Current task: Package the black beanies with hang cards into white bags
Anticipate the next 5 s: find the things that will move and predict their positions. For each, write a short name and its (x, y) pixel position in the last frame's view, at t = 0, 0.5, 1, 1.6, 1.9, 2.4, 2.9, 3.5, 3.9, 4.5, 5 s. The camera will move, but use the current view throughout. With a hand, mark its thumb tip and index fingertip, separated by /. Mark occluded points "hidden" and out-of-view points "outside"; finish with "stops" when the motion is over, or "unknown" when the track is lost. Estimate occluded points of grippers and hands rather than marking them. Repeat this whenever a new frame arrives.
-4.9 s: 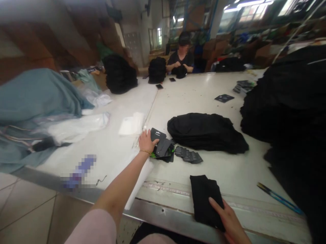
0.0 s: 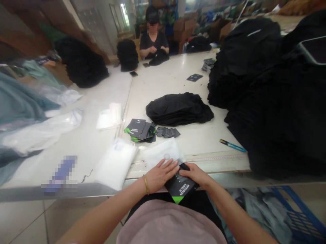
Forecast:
black beanie: (184, 180) (187, 175) (187, 162) hidden hidden hidden hidden hidden hidden hidden hidden
white plastic bag: (163, 156) (166, 158) (173, 162) (167, 172) (165, 173) (202, 186) (244, 221) hidden hidden hidden hidden
black beanie: hidden hidden hidden hidden hidden hidden hidden (180, 105) (178, 106) (189, 120) (180, 171)
left hand: (167, 177)/(180, 168) (171, 185)/(186, 175) (182, 178)/(185, 160) (177, 173)/(180, 167) (180, 148)/(179, 150) (208, 154)/(208, 151) (171, 140)/(173, 134) (158, 118)/(157, 118) (155, 118)/(155, 119) (156, 140)/(159, 137) (151, 165)/(151, 167)
right hand: (179, 173)/(178, 171) (183, 169)/(178, 161) (186, 161)/(178, 156) (189, 157)/(187, 156) (182, 152)/(182, 156) (219, 177)/(215, 171) outside (202, 119)/(202, 116) (204, 104)/(201, 102) (241, 132)/(237, 130) (209, 146)/(209, 143)

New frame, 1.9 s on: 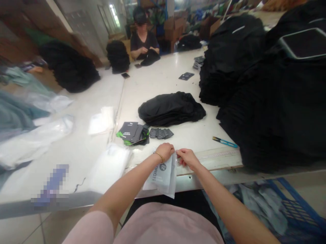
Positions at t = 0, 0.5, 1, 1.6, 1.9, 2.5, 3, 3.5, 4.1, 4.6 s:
white plastic bag: (161, 174) (198, 184) (240, 215) hidden hidden hidden hidden hidden hidden hidden
black beanie: hidden hidden hidden (171, 104) (169, 106) (178, 120) (174, 171) (187, 171) (189, 164) (189, 165)
left hand: (174, 148)/(172, 150) (200, 153)/(200, 149) (164, 141)/(165, 135) (150, 119)/(150, 119) (147, 119)/(148, 120) (146, 142)/(150, 139) (145, 168)/(145, 170) (176, 159)/(179, 161) (177, 170)/(184, 159) (183, 154)/(178, 154)
right hand: (175, 152)/(176, 156) (211, 175)/(208, 169) (277, 239)/(275, 241) (194, 118)/(193, 114) (194, 102)/(191, 100) (229, 129)/(225, 126) (202, 144)/(202, 141) (163, 197)/(156, 189) (193, 185)/(195, 171) (197, 165)/(194, 164)

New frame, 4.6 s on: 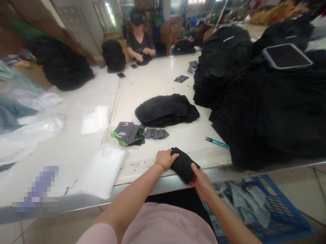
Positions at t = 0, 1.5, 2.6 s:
black beanie: (183, 165) hidden (174, 166)
black and green hang card: hidden (127, 130) (170, 159)
left hand: (178, 154)/(172, 154) (127, 132)/(123, 128) (149, 147)/(151, 147)

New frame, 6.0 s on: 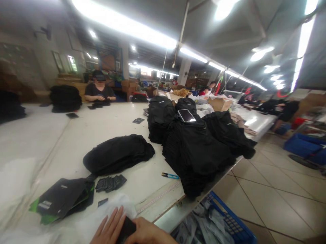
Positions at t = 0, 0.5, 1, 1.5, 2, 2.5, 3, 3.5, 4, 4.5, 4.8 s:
black beanie: (127, 229) (136, 231) (130, 238) (127, 239) hidden hidden hidden hidden hidden hidden hidden
black and green hang card: (126, 231) (132, 240) hidden hidden hidden hidden hidden hidden hidden hidden hidden
white plastic bag: hidden hidden (123, 218) outside outside outside (167, 231) hidden hidden hidden hidden
black beanie: hidden hidden hidden hidden hidden hidden hidden hidden (122, 148) (124, 149) (137, 221)
right hand: outside/(121, 238) (130, 229)/(129, 216) (129, 213)/(133, 205) (120, 238)/(120, 221) (135, 221)/(134, 216) (128, 215)/(130, 226) (176, 224)/(174, 218) (187, 242)/(184, 243) (142, 153)/(140, 151) (153, 146)/(151, 144) (176, 197)/(176, 194)

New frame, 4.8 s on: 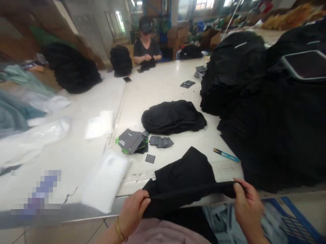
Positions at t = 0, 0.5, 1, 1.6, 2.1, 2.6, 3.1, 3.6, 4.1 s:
black beanie: (186, 183) (167, 192) (177, 190) (187, 176) (189, 177) (172, 186) (173, 182) (164, 180) (181, 187)
black and green hang card: hidden hidden hidden hidden hidden hidden (131, 139) (159, 179) (178, 181)
left hand: (146, 198)/(147, 203) (136, 194)/(135, 191) (168, 174)/(172, 175) (174, 182)/(182, 170) (183, 168)/(175, 162) (174, 181)/(168, 169) (131, 139)/(122, 131) (154, 172)/(153, 173) (153, 161)/(154, 157)
right hand: (239, 184)/(236, 180) (188, 153)/(189, 147) (176, 203)/(170, 195) (184, 210)/(183, 191) (194, 182)/(194, 179) (192, 185)/(188, 180) (173, 179)/(173, 173) (167, 175)/(166, 170) (181, 182)/(183, 176)

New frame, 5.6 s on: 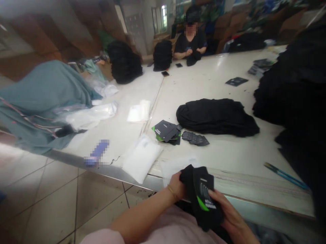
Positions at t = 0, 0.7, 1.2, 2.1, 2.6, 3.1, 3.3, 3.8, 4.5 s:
black beanie: (198, 193) (213, 202) (213, 181) hidden hidden hidden hidden hidden hidden
white plastic bag: (177, 169) (189, 166) (198, 175) (194, 180) hidden hidden hidden hidden hidden
left hand: (188, 175)/(192, 176) (192, 194)/(213, 187) (215, 199)/(220, 179) (207, 155)/(204, 158) (201, 156)/(201, 150) (187, 123)/(189, 117) (184, 121)/(188, 119) (192, 122)/(193, 120) (197, 119)/(197, 120)
right hand: (207, 188)/(202, 185) (208, 189)/(203, 182) (212, 177)/(201, 172) (210, 195)/(213, 205) unknown

